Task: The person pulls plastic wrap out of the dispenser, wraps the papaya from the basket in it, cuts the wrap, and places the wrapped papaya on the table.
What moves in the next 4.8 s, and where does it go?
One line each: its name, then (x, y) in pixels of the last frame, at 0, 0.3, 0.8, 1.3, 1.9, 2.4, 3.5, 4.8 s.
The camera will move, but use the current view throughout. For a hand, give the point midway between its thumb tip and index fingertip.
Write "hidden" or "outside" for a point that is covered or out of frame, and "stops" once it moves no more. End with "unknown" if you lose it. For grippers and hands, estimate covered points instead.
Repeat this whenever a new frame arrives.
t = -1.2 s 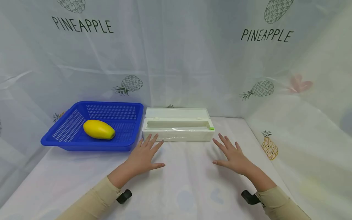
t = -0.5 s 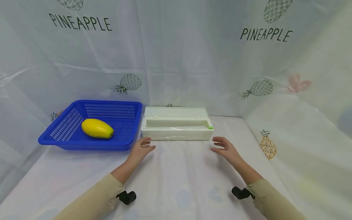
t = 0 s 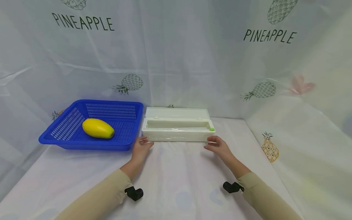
clear plastic wrap sheet: (178, 130) (178, 130) (178, 132) (179, 134) (179, 134) (179, 128) (180, 118) (180, 112)
left hand: (149, 142) (150, 140) (149, 139) (150, 139) (152, 138) (152, 129) (148, 111) (147, 101)
right hand: (208, 143) (205, 142) (207, 139) (210, 140) (211, 140) (213, 133) (215, 112) (217, 101)

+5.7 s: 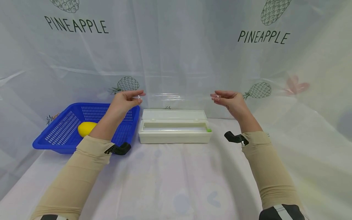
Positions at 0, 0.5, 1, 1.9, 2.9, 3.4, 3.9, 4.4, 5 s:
clear plastic wrap sheet: (176, 109) (176, 107) (176, 105) (177, 100) (179, 105) (180, 112) (182, 124) (182, 141) (179, 160)
left hand: (142, 94) (141, 90) (140, 85) (140, 77) (139, 88) (137, 104) (132, 123) (131, 158) (135, 195)
right hand: (216, 94) (218, 89) (219, 85) (222, 78) (224, 91) (233, 104) (243, 123) (243, 153) (231, 185)

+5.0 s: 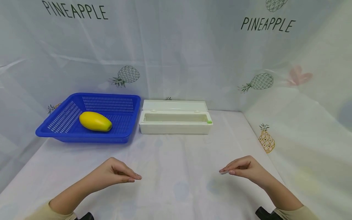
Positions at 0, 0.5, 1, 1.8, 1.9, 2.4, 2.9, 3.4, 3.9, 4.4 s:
clear plastic wrap sheet: (179, 150) (177, 154) (176, 155) (176, 160) stops
left hand: (135, 182) (138, 189) (139, 191) (132, 188) (131, 180) (116, 135) (105, 120) (97, 122) (96, 124) (100, 118)
right hand: (230, 175) (220, 181) (217, 182) (215, 181) (213, 174) (198, 145) (186, 138) (184, 142) (183, 145) (182, 143)

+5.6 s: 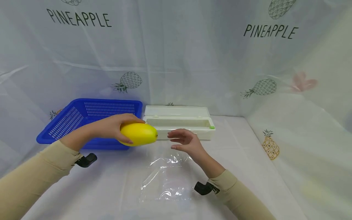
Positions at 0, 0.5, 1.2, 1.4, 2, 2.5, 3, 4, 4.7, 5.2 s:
yellow papaya: (137, 134) (156, 148) (174, 149) (177, 150) (180, 156) stops
left hand: (138, 134) (158, 147) (162, 145) (164, 148) (169, 154) (171, 154) (172, 153) (170, 153) (155, 167) (145, 191)
right hand: (171, 142) (171, 149) (191, 151) (194, 150) (196, 155) (197, 155) (197, 155) (197, 155) (210, 170) (218, 189)

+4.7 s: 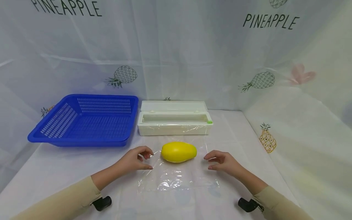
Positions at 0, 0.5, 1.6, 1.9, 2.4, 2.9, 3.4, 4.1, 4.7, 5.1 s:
clear plastic wrap sheet: (177, 163) (177, 163) (177, 162) (177, 162) (177, 157) (178, 152) (178, 147) (178, 145) stops
left hand: (152, 164) (143, 189) (138, 195) (138, 194) (138, 184) (137, 171) (138, 162) (145, 146) (151, 142) (151, 141)
right hand: (208, 166) (216, 184) (218, 189) (218, 188) (221, 178) (221, 169) (221, 164) (216, 150) (211, 143) (211, 142)

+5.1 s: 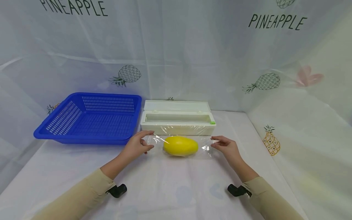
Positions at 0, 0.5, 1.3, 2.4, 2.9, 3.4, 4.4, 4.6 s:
yellow papaya: (181, 146) (180, 143) (181, 141) (180, 138) stops
left hand: (153, 141) (154, 136) (156, 132) (155, 134) (156, 134) (156, 134) (169, 143) (176, 143)
right hand: (214, 143) (212, 141) (214, 136) (209, 139) (206, 134) (185, 136) (183, 137) (183, 137)

